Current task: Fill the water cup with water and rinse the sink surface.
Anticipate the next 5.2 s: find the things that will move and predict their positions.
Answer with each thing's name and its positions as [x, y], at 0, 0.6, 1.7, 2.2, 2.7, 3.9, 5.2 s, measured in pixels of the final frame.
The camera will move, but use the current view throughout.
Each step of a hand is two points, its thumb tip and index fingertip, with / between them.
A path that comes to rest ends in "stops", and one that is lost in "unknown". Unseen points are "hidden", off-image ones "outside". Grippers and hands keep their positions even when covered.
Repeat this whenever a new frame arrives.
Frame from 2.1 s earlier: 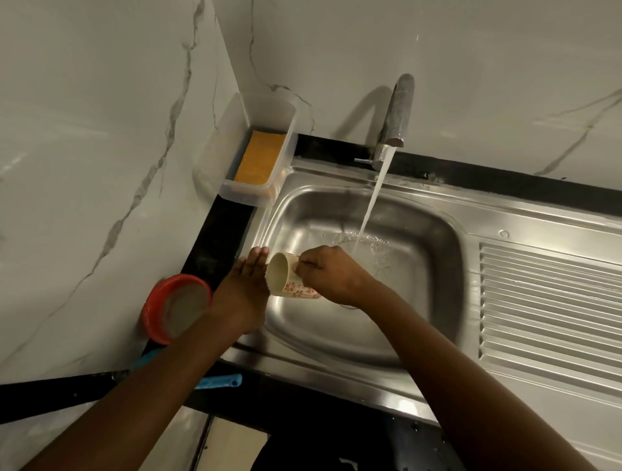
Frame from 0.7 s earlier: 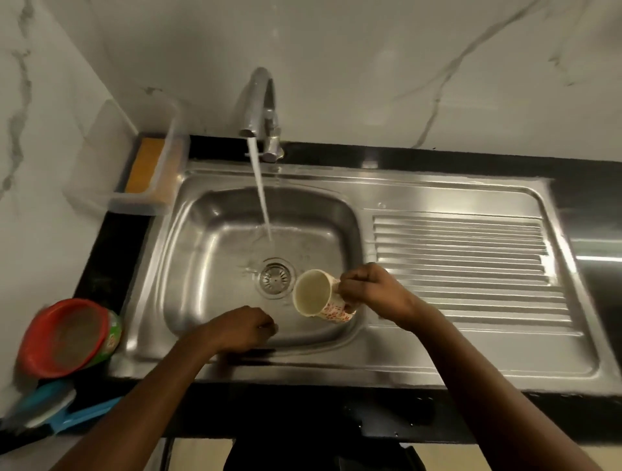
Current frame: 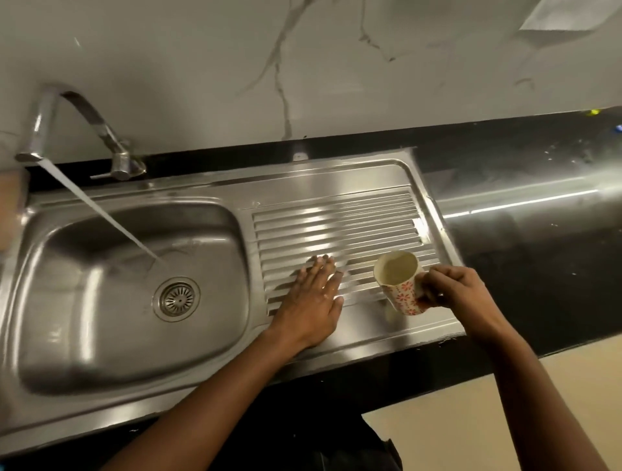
cream mug with red flowers: [401, 282] [402, 241] [392, 204] [440, 185] [414, 188] [348, 179] [58, 218]
left hand: [341, 292]/[340, 263] [396, 286]/[394, 261] [371, 231]/[354, 208] [421, 227]/[404, 192] [296, 198]/[273, 180] [213, 240]/[193, 226] [56, 256]/[78, 258]
right hand: [424, 275]/[430, 297] [408, 237]/[418, 251] [396, 188]/[395, 203] [458, 173]/[460, 195] [431, 177]/[438, 194] [368, 170]/[376, 184] [97, 217]/[77, 238]

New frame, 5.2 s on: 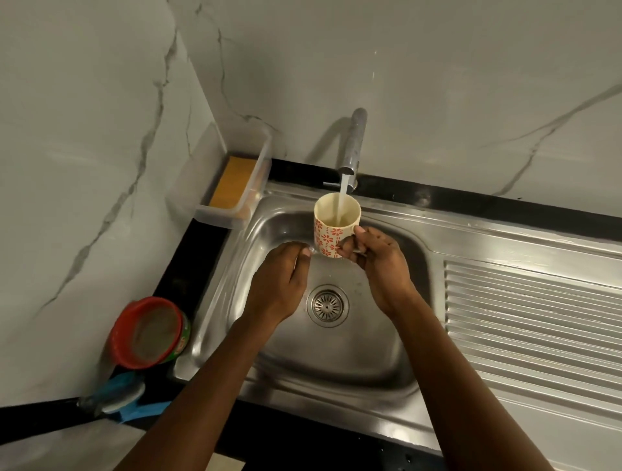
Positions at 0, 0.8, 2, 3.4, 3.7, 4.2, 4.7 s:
cream mug with red flowers: [336, 224] [328, 219] [333, 215] [275, 281] [304, 315] [283, 320] [340, 332]
left hand: [303, 249]/[310, 254] [292, 252]/[295, 259] [287, 250]/[293, 255] [236, 299]/[244, 295] [233, 309]/[231, 310] [247, 334]/[237, 339] [312, 370]/[302, 377]
right hand: [357, 231]/[353, 248] [353, 225]/[347, 245] [361, 222]/[358, 241] [288, 283]/[289, 292] [318, 305]/[325, 311] [292, 307]/[295, 320] [341, 329]/[348, 328]

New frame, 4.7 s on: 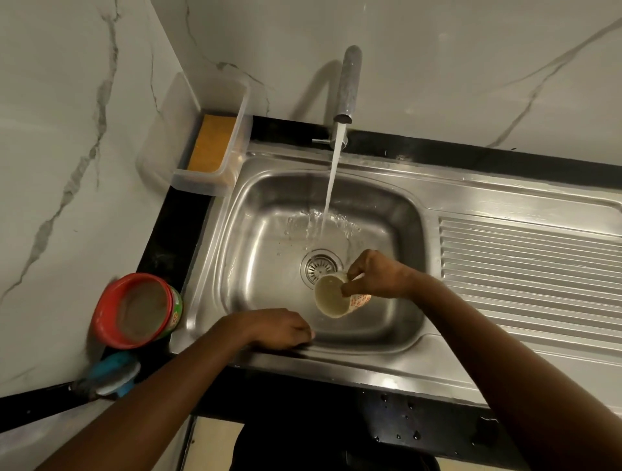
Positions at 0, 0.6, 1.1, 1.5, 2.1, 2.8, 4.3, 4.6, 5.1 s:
cream mug with red flowers: [339, 295] [412, 281] [475, 293] [469, 244] [448, 213] [396, 204] [372, 247] [368, 226] [370, 223]
chrome tap lever: [321, 141] [321, 141] [321, 141] [321, 141] [321, 141] [321, 141] [321, 141] [322, 140] [335, 134]
left hand: [313, 334]/[303, 341] [400, 340]/[398, 336] [424, 299]/[420, 285] [431, 238]/[442, 242] [405, 202]/[407, 200] [343, 229]/[349, 225] [301, 145]/[305, 145] [305, 129]/[311, 130] [329, 127]/[331, 115]
right hand: [340, 292]/[347, 291] [424, 276]/[436, 285] [468, 274]/[477, 289] [473, 217]/[474, 236] [457, 191]/[457, 201] [404, 189]/[400, 196] [381, 240]/[379, 249] [381, 232]/[392, 247] [387, 232]/[392, 250]

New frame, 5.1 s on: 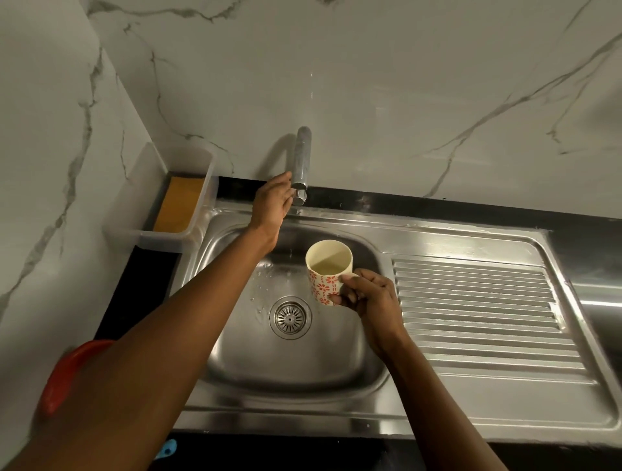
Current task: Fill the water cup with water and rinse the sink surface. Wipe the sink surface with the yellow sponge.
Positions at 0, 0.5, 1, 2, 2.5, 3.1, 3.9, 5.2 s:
cream mug with red flowers: [329, 271] [283, 267] [165, 275] [157, 276] [169, 272] [163, 275] [130, 286] [130, 286]
yellow sponge cloth: [179, 204] [179, 204] [179, 204] [179, 204] [170, 210] [157, 194] [252, 193] [349, 210]
left hand: [288, 188]/[289, 178] [255, 269]/[273, 260] [117, 297]/[140, 286] [99, 281]/[87, 260] [117, 240]/[121, 224] [99, 254]/[114, 235] [188, 250]/[197, 238] [264, 256]/[271, 246]
right hand: [345, 278]/[350, 295] [308, 280]/[317, 303] [159, 295]/[160, 303] [135, 256]/[148, 258] [140, 182]/[171, 181] [139, 180]/[167, 180] [254, 219]/[264, 182] [367, 212]/[359, 201]

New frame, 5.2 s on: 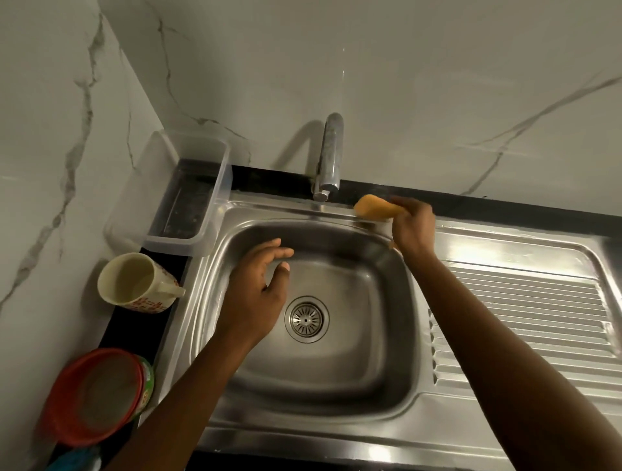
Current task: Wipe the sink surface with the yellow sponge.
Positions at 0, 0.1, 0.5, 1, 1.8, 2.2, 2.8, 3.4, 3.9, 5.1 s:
yellow sponge cloth: [377, 208] [369, 198] [345, 202] [413, 253] [409, 236] [451, 236] [563, 246] [576, 267] [489, 267] [598, 279]
left hand: [284, 263]/[292, 251] [284, 266]/[292, 252] [301, 273]/[308, 260] [340, 276]/[347, 264] [364, 288]/[373, 277] [407, 292]/[414, 282] [461, 308]/[469, 300] [466, 320]/[474, 312] [443, 325]/[452, 316] [496, 324]/[504, 313]
right hand: [400, 212]/[390, 199] [394, 198]/[378, 189] [357, 207]/[347, 184] [419, 258]/[410, 238] [372, 255]/[375, 223] [427, 249]/[429, 221] [546, 249]/[558, 228] [572, 277]/[587, 260] [462, 265]/[479, 245] [597, 275]/[602, 238]

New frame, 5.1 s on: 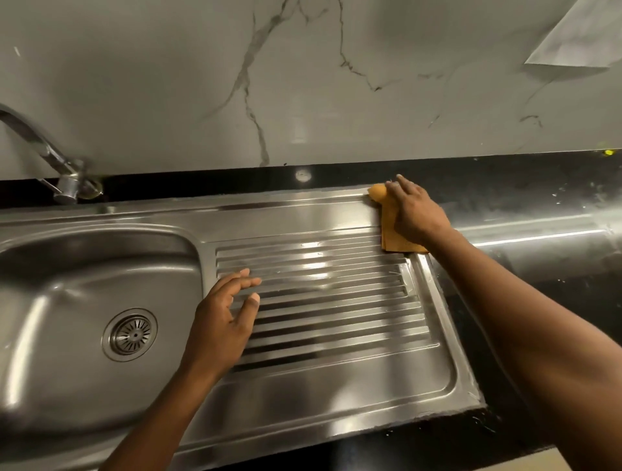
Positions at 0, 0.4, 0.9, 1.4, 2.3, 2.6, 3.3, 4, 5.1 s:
yellow sponge cloth: [394, 223] [389, 237] [405, 294] [426, 377] [185, 409] [106, 449] [449, 375] outside [369, 257]
left hand: [254, 296]/[262, 282] [264, 301]/[274, 288] [268, 315]/[278, 302] [262, 341]/[274, 328] [186, 376]/[201, 365] [167, 365]/[183, 352] [196, 354]/[208, 343] [191, 384]/[205, 373] [220, 309]/[228, 295]
right hand: [393, 220]/[391, 183] [390, 232]/[394, 208] [409, 290]/[414, 263] [434, 375]/[440, 338] [162, 451]/[199, 391] [114, 446]/[123, 440] [451, 385]/[469, 365] [204, 470]/[235, 422] [343, 273]/[376, 250]

